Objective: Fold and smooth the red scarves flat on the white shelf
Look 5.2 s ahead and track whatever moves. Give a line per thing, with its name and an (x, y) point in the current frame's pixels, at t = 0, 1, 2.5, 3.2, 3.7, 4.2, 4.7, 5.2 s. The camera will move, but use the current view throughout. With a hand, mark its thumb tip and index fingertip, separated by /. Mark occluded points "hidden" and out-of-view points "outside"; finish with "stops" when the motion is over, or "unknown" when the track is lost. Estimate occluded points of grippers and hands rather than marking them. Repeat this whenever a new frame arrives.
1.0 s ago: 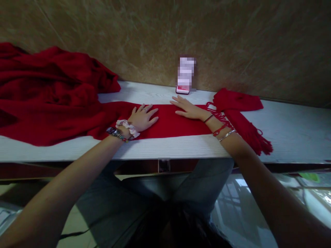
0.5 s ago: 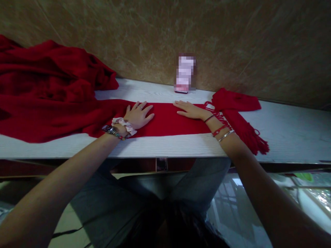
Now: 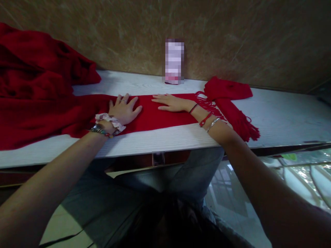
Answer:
left hand: (141, 106)/(136, 97) (140, 105)/(134, 97) (138, 107)/(133, 98) (142, 109)/(142, 101) (136, 106)/(133, 98) (136, 107)/(136, 99) (135, 108)/(135, 101) (112, 115)/(121, 110)
right hand: (158, 110)/(149, 100) (155, 111)/(147, 99) (161, 107)/(155, 99) (162, 117)/(157, 106) (169, 114)/(166, 102) (160, 129)/(152, 116) (165, 126)/(157, 115) unknown

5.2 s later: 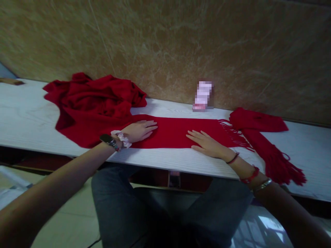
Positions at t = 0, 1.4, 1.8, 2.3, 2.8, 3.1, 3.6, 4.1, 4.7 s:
long red fringed scarf: (170, 133) (170, 133) (167, 132) (168, 129) (171, 130) (172, 130) (174, 129) stops
left hand: (151, 131)/(157, 128) (146, 139)/(152, 132) (141, 136)/(152, 137) (142, 133)/(150, 132) (159, 145)/(167, 142) (165, 141)/(168, 139) (169, 138)/(171, 135) (171, 137)/(169, 136) (170, 135)/(168, 136)

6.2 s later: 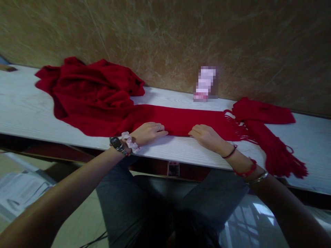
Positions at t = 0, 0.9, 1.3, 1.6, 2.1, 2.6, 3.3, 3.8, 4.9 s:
left hand: (164, 133)/(167, 133) (170, 132)/(172, 132) (170, 136)/(172, 135) (169, 139)/(172, 137) (173, 135)/(174, 134) (170, 135)/(176, 131) unknown
right hand: (190, 135)/(191, 137) (186, 133)/(187, 136) (187, 136)/(187, 137) (198, 139)/(195, 140) (201, 133)/(197, 133) (191, 132)/(184, 125) (193, 122)/(189, 113) (215, 118)/(215, 111) (185, 125)/(182, 116)

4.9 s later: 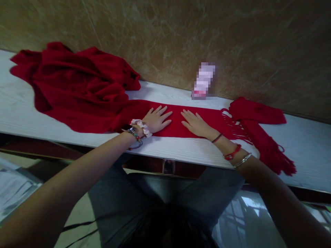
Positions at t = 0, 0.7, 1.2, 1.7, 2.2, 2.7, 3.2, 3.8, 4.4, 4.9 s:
long red fringed scarf: (175, 121) (175, 121) (175, 121) (175, 121) (175, 121) (175, 121) (175, 121) (175, 121) (175, 121) (146, 118)
left hand: (171, 120)/(172, 112) (170, 120)/(166, 109) (166, 113)/(161, 103) (156, 111)/(160, 105) (145, 110)/(145, 103) (126, 110)/(133, 104) (126, 100)/(125, 95) (133, 115)/(140, 108) (131, 137)/(137, 128) (127, 132)/(136, 131)
right hand: (182, 122)/(180, 113) (178, 114)/(176, 106) (203, 113)/(203, 106) (187, 116)/(185, 108) (189, 116)/(187, 108) (194, 116)/(193, 109) (199, 119)/(198, 112) (197, 118)/(196, 111) (157, 139)/(152, 135) (153, 138)/(149, 139)

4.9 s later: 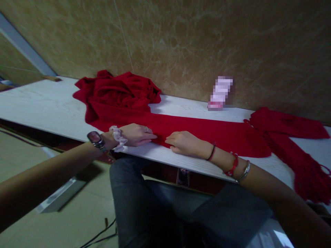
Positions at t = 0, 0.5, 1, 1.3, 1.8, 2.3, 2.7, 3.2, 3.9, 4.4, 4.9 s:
long red fringed scarf: (170, 129) (169, 129) (167, 132) (167, 133) (173, 133) (173, 133) (173, 133) (173, 133) (173, 133) (188, 134) (195, 134)
left hand: (150, 140)/(157, 139) (145, 137)/(153, 139) (146, 143)/(147, 145) (144, 145)/(145, 147) (165, 141)/(171, 132) (165, 145)/(168, 129) (163, 144)/(166, 129) (167, 141)/(169, 126) (182, 127)/(183, 118) (155, 124)/(159, 119) (177, 125)/(179, 117)
right hand: (172, 147)/(168, 148) (175, 144)/(165, 145) (175, 145)/(172, 147) (176, 150)/(172, 152) (178, 153)/(172, 151) (172, 142)/(171, 129) (176, 142)/(175, 129) (186, 142)/(186, 129) (200, 128)/(198, 120) (222, 129)/(220, 122) (219, 132)/(216, 124)

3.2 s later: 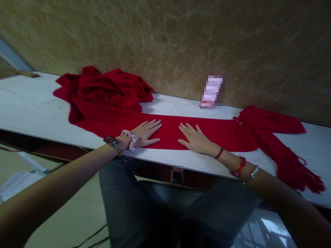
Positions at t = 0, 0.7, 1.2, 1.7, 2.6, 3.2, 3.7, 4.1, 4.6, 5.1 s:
long red fringed scarf: (170, 133) (170, 133) (175, 132) (179, 133) (170, 134) (169, 133) (169, 133) (171, 131) (177, 109) (177, 114)
left hand: (160, 140)/(162, 126) (174, 126)/(175, 117) (147, 124)/(151, 118) (169, 125)/(171, 116) (180, 120)/(181, 116) unknown
right hand: (178, 141)/(178, 128) (192, 126)/(190, 118) (213, 127)/(211, 120) (210, 130)/(207, 122) (193, 148)/(185, 144) (189, 142)/(188, 143) (187, 144)/(185, 145) (187, 143)/(186, 145) (205, 109)/(197, 95) (201, 115)/(201, 96)

